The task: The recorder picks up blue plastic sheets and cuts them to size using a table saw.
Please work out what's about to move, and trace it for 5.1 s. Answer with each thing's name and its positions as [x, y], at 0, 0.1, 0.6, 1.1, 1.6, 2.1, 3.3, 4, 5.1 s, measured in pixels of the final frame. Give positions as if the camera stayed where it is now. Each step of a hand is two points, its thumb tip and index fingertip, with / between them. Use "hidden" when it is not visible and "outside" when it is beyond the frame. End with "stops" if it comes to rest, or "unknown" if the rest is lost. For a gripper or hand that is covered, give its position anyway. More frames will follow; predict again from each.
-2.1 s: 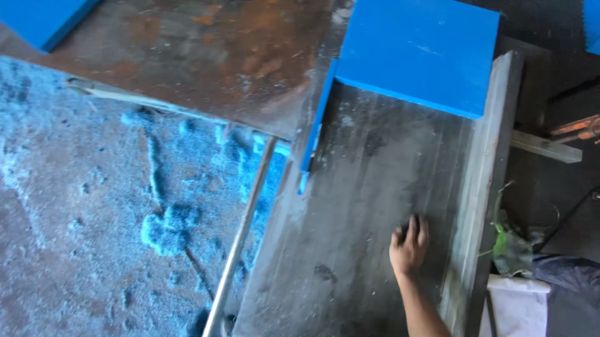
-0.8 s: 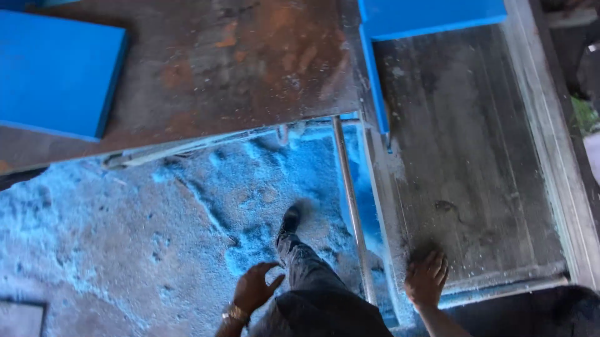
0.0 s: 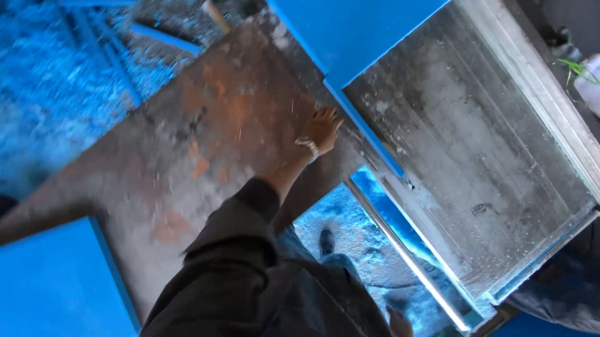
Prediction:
thin blue plastic offcut strip: [364, 128] [366, 132] [309, 129] [129, 62] [139, 108] stops
square blue plastic sheet: [352, 28] [352, 28] [352, 28] [352, 28] [377, 2] [341, 6] [89, 289] [42, 301] [18, 292]
left hand: [337, 135]/[340, 120] [341, 112]/[348, 101] [263, 115]/[270, 109] [173, 90]/[182, 88] outside [261, 12]/[259, 22] outside outside outside
right hand: [385, 308]/[388, 307] [372, 310]/[374, 314] [345, 279]/[349, 277] [293, 188]/[302, 187] [274, 177]/[282, 149] [279, 206]/[283, 191] [176, 310]/[180, 309] [152, 297]/[154, 294] [109, 287]/[146, 283]

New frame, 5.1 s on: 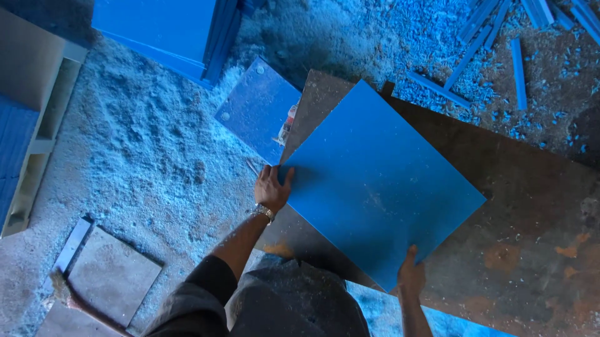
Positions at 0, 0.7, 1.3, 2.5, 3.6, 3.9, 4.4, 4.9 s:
square blue plastic sheet: [381, 185] [345, 188] [280, 204] outside outside outside outside hidden
left hand: [291, 173]/[279, 169] [265, 193]/[266, 182] [232, 190]/[225, 195] [94, 27]/[100, 12] [93, 30]/[94, 35] [157, 30]/[161, 36] [202, 16]/[207, 26] outside
right hand: [413, 246]/[412, 261] [416, 228]/[413, 227] [375, 233]/[366, 229] [233, 41]/[239, 69] [186, 144]/[182, 149] [221, 146]/[219, 151] [286, 76]/[311, 71] [294, 77]/[308, 74]

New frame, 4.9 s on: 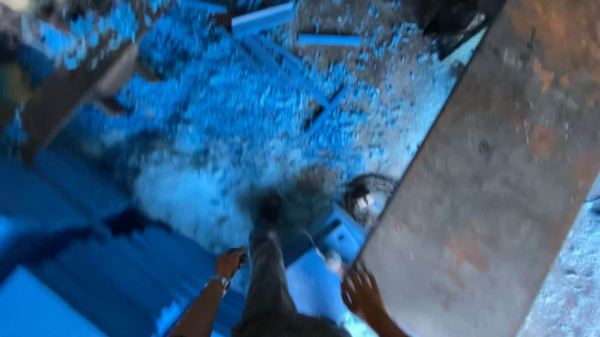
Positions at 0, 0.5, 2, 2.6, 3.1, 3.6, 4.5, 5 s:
left hand: [241, 244]/[244, 248] [231, 176]/[232, 182] outside outside outside outside outside outside
right hand: [341, 295]/[341, 280] [343, 285]/[339, 272] outside outside outside outside outside outside

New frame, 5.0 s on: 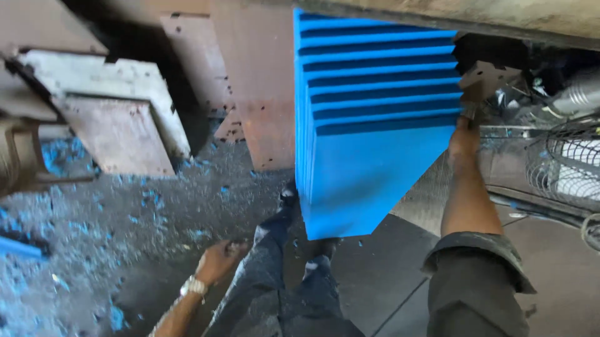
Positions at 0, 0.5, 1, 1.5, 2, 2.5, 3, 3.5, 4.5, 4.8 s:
long blue plastic sheet: [375, 176] [383, 225] [347, 321] [357, 317] [340, 251] [170, 220] outside outside outside outside
left hand: [244, 250]/[235, 250] [293, 249]/[292, 232] outside outside outside outside unknown
right hand: [464, 118]/[467, 116] [507, 254]/[495, 237] [421, 303]/[417, 306] [371, 277]/[374, 279] [308, 220]/[311, 219] [29, 235]/[66, 221] outside outside outside outside

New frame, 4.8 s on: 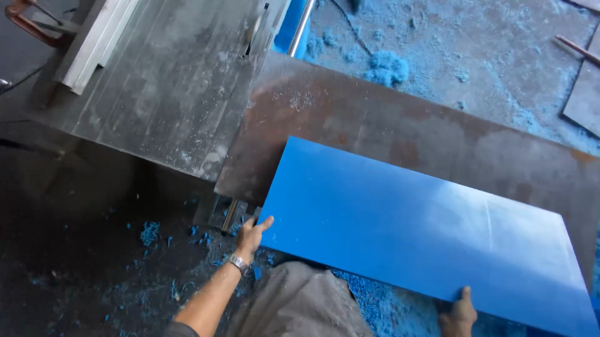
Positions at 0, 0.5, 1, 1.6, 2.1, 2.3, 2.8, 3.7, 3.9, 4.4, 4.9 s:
long blue plastic sheet: [417, 234] [403, 137] [415, 97] [400, 43] stops
rusty metal sliding saw table: [412, 140] [412, 140] [413, 157] [422, 93] [487, 52] stops
left hand: [272, 215]/[267, 214] [278, 139]/[267, 134] [355, 143]/[359, 116] [369, 120]/[362, 118] [463, 105]/[454, 104] [530, 99]/[518, 99] outside outside outside outside outside
right hand: [471, 282]/[463, 281] [428, 194]/[418, 203] [410, 181]/[406, 193] [433, 102]/[431, 112] [465, 120]/[459, 126] [496, 171]/[491, 178] [599, 206]/[585, 208] outside outside outside outside

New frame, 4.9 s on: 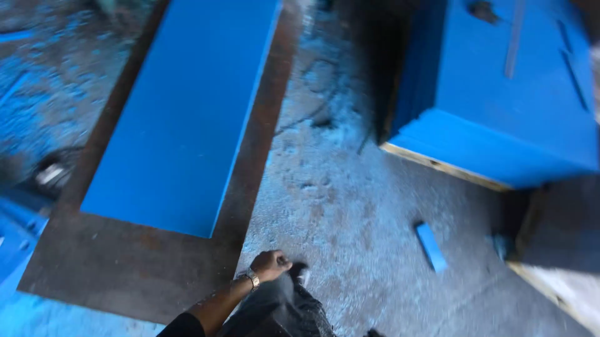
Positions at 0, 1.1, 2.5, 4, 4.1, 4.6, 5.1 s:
long blue plastic sheet: [187, 112] [187, 112] [211, 108] [212, 63] [216, 66] [234, 92] [219, 36]
rusty metal sliding saw table: [164, 168] [196, 107] [126, 50] stops
left hand: [291, 266]/[284, 264] [284, 87]/[279, 96] [145, 198]/[149, 219] [195, 149]/[189, 168] [199, 149]/[193, 166] [187, 166]/[192, 180] [175, 139]/[185, 154]
right hand: [387, 309]/[384, 307] [288, 39]/[288, 53] [270, 27]/[280, 45] outside outside outside outside

